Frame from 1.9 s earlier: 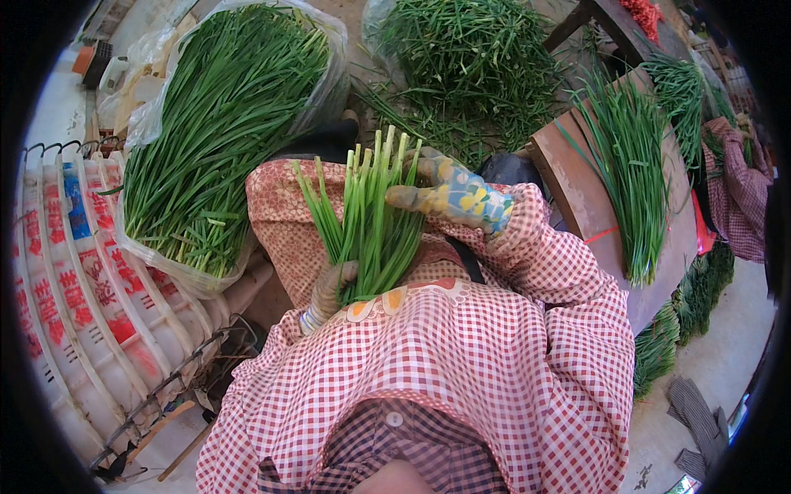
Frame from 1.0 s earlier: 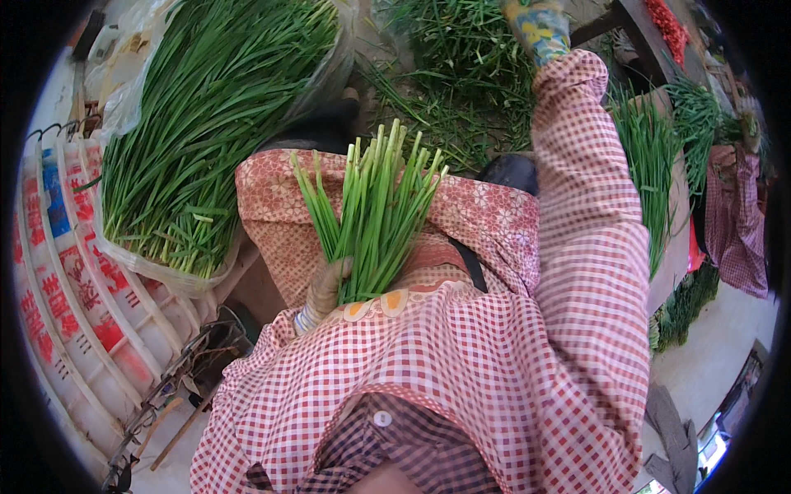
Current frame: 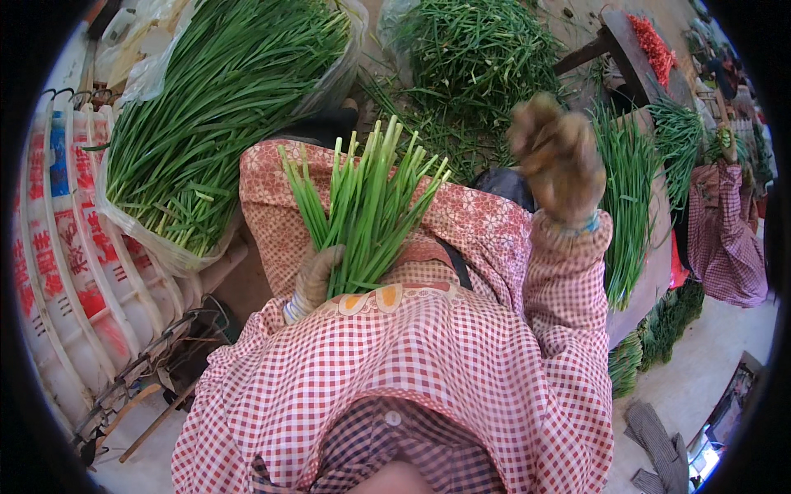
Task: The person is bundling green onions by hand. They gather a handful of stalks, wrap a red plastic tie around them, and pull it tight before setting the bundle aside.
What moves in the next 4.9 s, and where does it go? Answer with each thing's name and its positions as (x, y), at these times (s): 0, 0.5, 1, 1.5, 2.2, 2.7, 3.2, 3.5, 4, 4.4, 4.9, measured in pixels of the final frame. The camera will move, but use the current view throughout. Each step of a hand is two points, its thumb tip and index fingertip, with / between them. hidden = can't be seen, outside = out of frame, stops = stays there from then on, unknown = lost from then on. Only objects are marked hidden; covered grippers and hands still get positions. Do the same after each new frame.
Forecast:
bunch of green onions: (362, 220) (363, 221) (360, 219) (366, 221) (377, 212) (394, 233) (397, 246) (399, 246) (398, 240) (509, 69) (485, 60)
left hand: (334, 250)/(344, 224) (337, 256)/(333, 221) (328, 249)/(333, 226) (344, 262)/(342, 231) (365, 267)/(354, 201) (376, 235)/(398, 186) (414, 194)/(408, 183) (419, 186)/(415, 182) (418, 197)/(423, 192) (294, 138)/(293, 100) (528, 174)/(554, 191)
right hand: (547, 163)/(521, 141) (403, 212)/(401, 191) (418, 194)/(412, 187) (509, 3)/outside (487, 181)/(436, 154) (436, 169)/(420, 129) (432, 182)/(421, 164) (436, 176)/(432, 165) (482, 150)/(464, 144) (565, 30)/(564, 24) (526, 24)/(530, 18)

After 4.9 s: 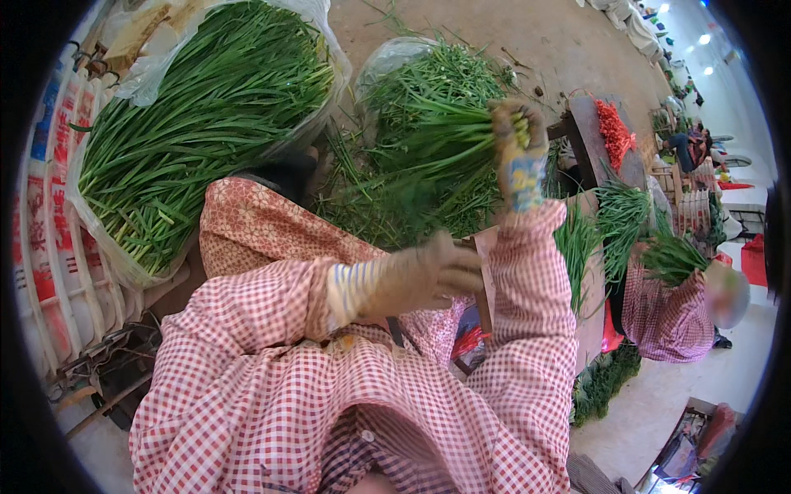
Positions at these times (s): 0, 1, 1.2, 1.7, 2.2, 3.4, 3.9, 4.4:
bunch of green onions: (445, 142) (470, 177) (484, 212) (399, 177) (258, 110) (237, 103) (342, 95) (443, 115)
left hand: (461, 258)/(485, 271) (467, 160)/(516, 100) (465, 204)/(521, 141) (387, 156)/(438, 92) (254, 83)/(271, 57) (261, 91)/(288, 51) (392, 147)/(409, 117) (466, 178)/(475, 162)
right hand: (491, 114)/(497, 108) (549, 346)/(559, 288) (549, 289)/(537, 214) (495, 276)/(493, 219) (423, 264)/(421, 258) (495, 213)/(499, 170) (454, 214)/(484, 160) (472, 228)/(507, 170)

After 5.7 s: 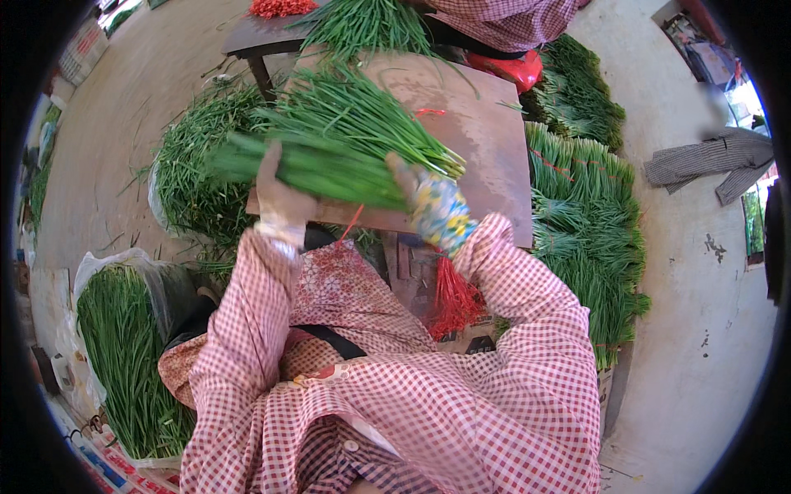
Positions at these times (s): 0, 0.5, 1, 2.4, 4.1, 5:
bunch of green onions: (331, 170) (355, 157) (348, 150) (320, 134) (341, 154) (374, 110)
left hand: (272, 142)/(290, 128) (361, 197)/(380, 118) (378, 200)/(408, 141) (383, 171)/(393, 122) (288, 84)/(284, 82) (177, 315)/(155, 300)
right hand: (414, 195)/(392, 156) (421, 155)/(428, 147) (437, 202)/(424, 154) (412, 185)/(408, 123) (409, 186)/(411, 127) (425, 119)/(410, 76)

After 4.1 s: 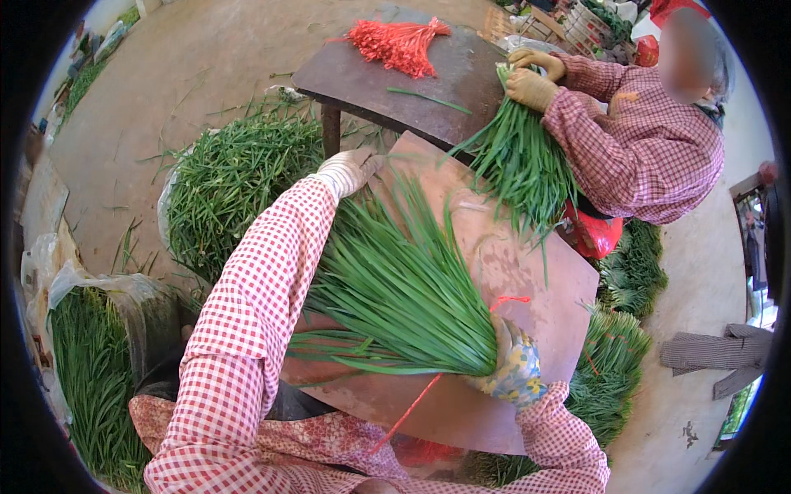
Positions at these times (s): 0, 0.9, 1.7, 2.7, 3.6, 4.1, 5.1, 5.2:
bunch of green onions: (408, 303) (419, 349) hidden hidden hidden hidden (387, 332) (387, 332)
bunch of green onions: hidden hidden hidden hidden (106, 451) (93, 452) hidden (86, 440)
left hand: (373, 165)/(369, 156) (171, 410)/(148, 389) unknown
right hand: (467, 373)/(498, 313) (515, 307)/(522, 245) unknown

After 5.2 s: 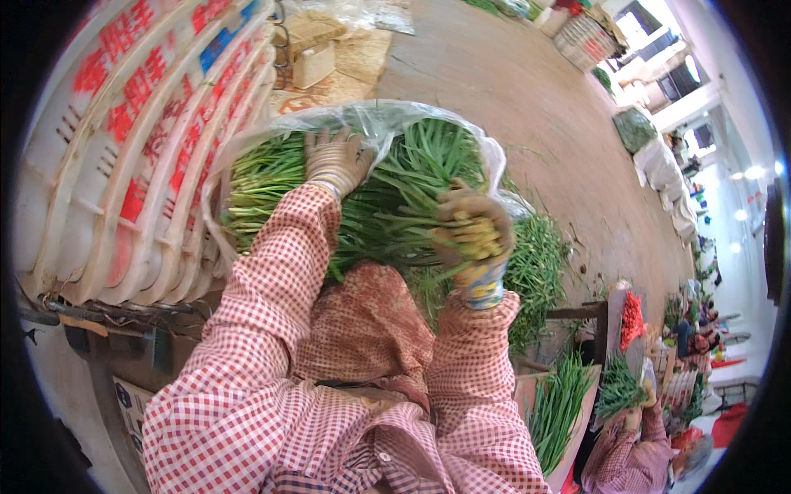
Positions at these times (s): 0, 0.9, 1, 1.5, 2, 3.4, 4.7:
bunch of green onions: (426, 222) (546, 351) (516, 348) (525, 304) (614, 377) (633, 263) (431, 368)
left hand: (371, 150)/(357, 133) (522, 325)/(545, 360) (502, 316)/(530, 340) (514, 305)/(531, 308) (596, 393)/(596, 383) (492, 334)/(486, 321) (408, 415)/(419, 372)
right hand: (435, 226)/(457, 208) (529, 377)/(550, 360) (463, 395)/(464, 379) (523, 392)/(559, 344) (582, 383)/(600, 370) (604, 309)/(623, 284) (447, 371)/(443, 361)

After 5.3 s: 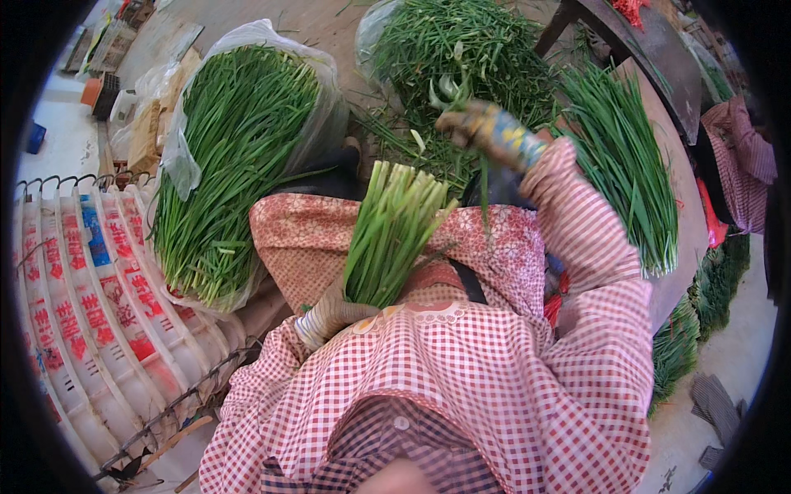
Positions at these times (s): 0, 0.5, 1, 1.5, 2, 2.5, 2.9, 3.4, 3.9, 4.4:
bunch of green onions: (389, 241) (369, 238) (381, 242) (390, 246) (385, 245) (371, 240) (364, 249) (358, 244) stops
small handful of loose onion leaves: (460, 109) (482, 79) hidden hidden hidden (410, 100) (424, 135) (404, 185) (390, 148) (460, 63)
left hand: (388, 316)/(386, 247) (338, 273)/(374, 260) (350, 268)/(374, 260) (361, 271)/(379, 255) (355, 270)/(377, 248) (360, 304)/(367, 260) (335, 293)/(354, 287) (340, 293)/(355, 287) (331, 282)/(359, 275) (322, 275)/(361, 270)
right hand: (446, 126)/(442, 128) (462, 68)/(457, 79) (401, 202)/(400, 178) (404, 196)/(398, 167) (381, 173)/(373, 175) (387, 118)/(391, 130) (402, 151)/(393, 163) (398, 219)/(403, 191) (395, 168)/(384, 154) (481, 20)/(483, 9)

